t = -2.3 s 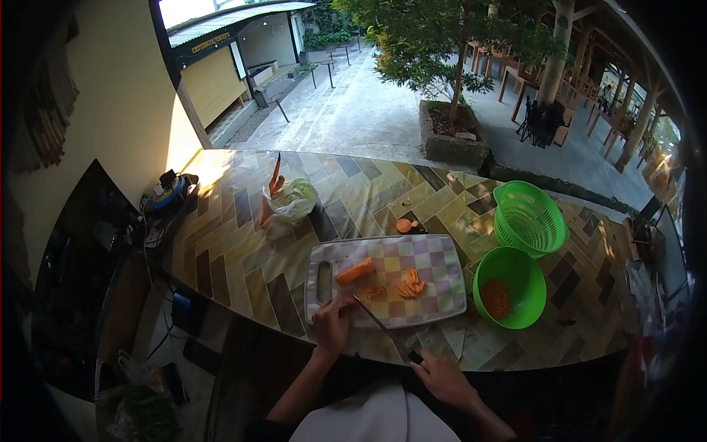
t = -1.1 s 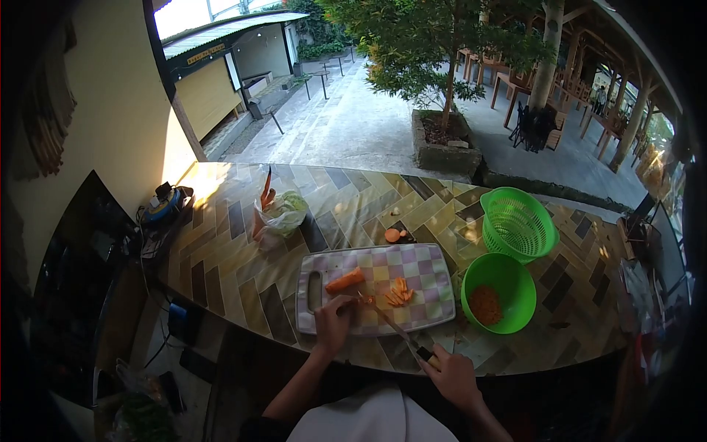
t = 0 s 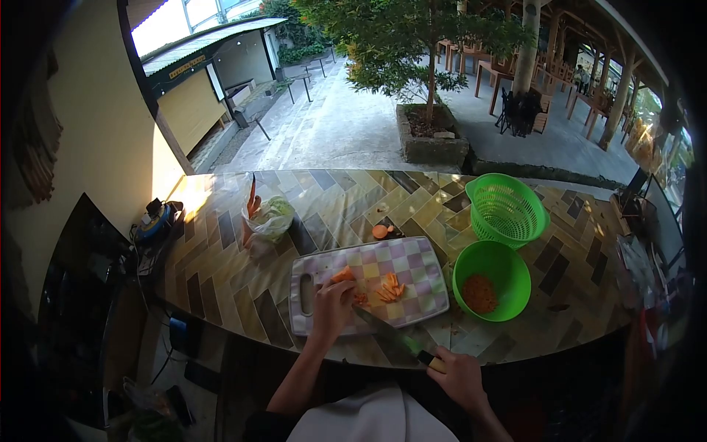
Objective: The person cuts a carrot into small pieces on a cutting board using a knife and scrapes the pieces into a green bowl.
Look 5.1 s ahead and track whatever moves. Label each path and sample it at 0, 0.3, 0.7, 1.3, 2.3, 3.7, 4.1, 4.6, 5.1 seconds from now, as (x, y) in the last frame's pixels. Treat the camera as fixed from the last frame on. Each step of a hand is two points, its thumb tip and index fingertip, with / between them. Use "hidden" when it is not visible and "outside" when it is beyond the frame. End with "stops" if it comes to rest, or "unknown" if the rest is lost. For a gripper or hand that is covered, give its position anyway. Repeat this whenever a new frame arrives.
kitchen knife: (402, 340) (426, 324) (422, 325) (424, 325) (387, 326) (385, 339) (384, 332) stops
bunch of carrot sticks: (384, 293) (384, 293) (382, 292) (382, 291) (337, 316) (340, 308) stops
left hand: (354, 292)/(354, 286) (374, 299)/(379, 291) (373, 301)/(377, 296) (376, 295)/(377, 292) (342, 313)/(342, 306) stops
right hand: (426, 370)/(438, 360) (440, 359)/(454, 357) (436, 359)/(450, 357) (438, 359)/(452, 357) (408, 354)/(421, 360) (404, 362)/(415, 357) stops

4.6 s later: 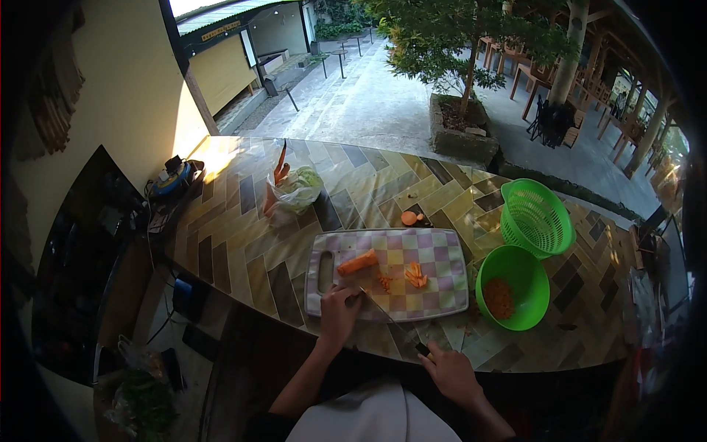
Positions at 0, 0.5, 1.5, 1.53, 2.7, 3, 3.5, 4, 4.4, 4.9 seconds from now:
kitchen knife: (399, 328) (397, 324) (394, 332) (394, 332) (399, 322) (409, 324) (418, 332) (447, 330) stops
bunch of carrot sticks: (359, 294) (357, 294) (353, 298) (353, 297) (381, 283) (381, 283) hidden hidden hidden hidden
left hand: (358, 298)/(356, 292) (356, 302)/(356, 293) (352, 302)/(354, 294) (352, 303)/(353, 294) (355, 301)/(355, 295) (366, 284)/(366, 275) (385, 283)/(381, 271) (402, 279)/(407, 268) (405, 288)/(414, 280) (413, 287)/(411, 283)
right hand: (420, 357)/(431, 354) (417, 354)/(428, 351) (416, 360)/(425, 353) (414, 359)/(424, 353) (414, 352)/(425, 351) (424, 357)/(438, 354) (433, 364)/(447, 359) (453, 359)/(463, 361) stops

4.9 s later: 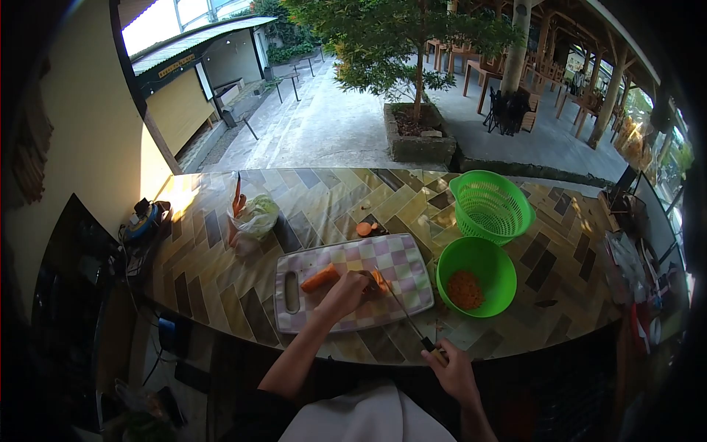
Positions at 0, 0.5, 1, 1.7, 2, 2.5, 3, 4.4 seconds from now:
kitchen knife: (413, 324) (410, 320) (370, 331) stops
bunch of carrot sticks: (373, 283) (372, 284) (326, 302) stops
left hand: (374, 293)/(372, 289) (379, 291)/(371, 286) (324, 306)/(325, 294) (325, 313)/(324, 301) stops
right hand: (423, 353)/(436, 354) (422, 350)/(433, 351) (397, 358)/(409, 361) stops

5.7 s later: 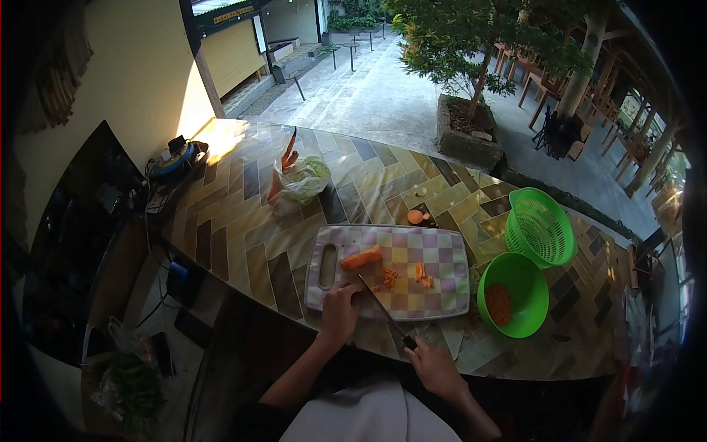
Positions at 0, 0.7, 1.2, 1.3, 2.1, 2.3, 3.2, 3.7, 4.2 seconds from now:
kitchen knife: (391, 320) (388, 323) (390, 327) (387, 327) (387, 328) (382, 322) (396, 322) (420, 323) (418, 334)
bunch of carrot sticks: (360, 290) (359, 292) (356, 293) (355, 293) (355, 293) (353, 294) (389, 280) stops
left hand: (356, 298)/(362, 289) (354, 296)/(357, 288) (353, 295)/(355, 289) (353, 295)/(356, 290) (351, 296)/(354, 290) (352, 297)/(354, 291) (354, 296)/(355, 292) (385, 278)/(371, 268) (388, 282)/(383, 269)
right hand: (407, 351)/(416, 351) (404, 353)/(415, 351) (407, 358)/(419, 357) (402, 358)/(414, 357) (401, 359)/(412, 358) (399, 353)/(411, 354) (411, 351)/(423, 352) (428, 354)/(441, 350) (431, 368)/(444, 363)

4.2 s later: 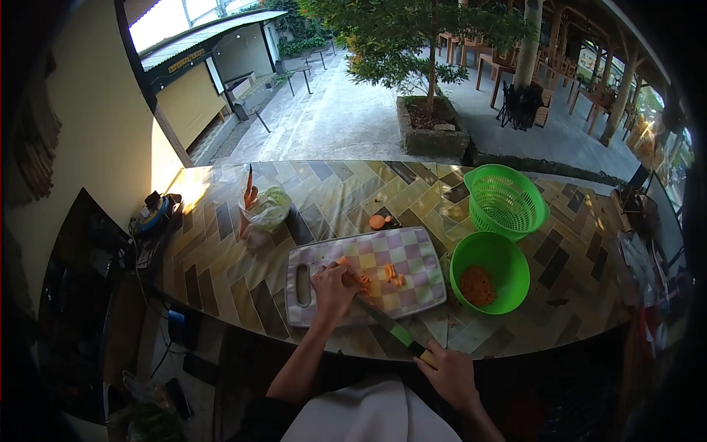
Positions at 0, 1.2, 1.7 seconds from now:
kitchen knife: (395, 330) (444, 316) (437, 327)
left hand: (361, 288)/(353, 277) (380, 276)/(393, 272) (381, 279)/(382, 278)
right hand: (417, 361)/(429, 354) (456, 350)/(463, 360) (450, 358)/(459, 365)

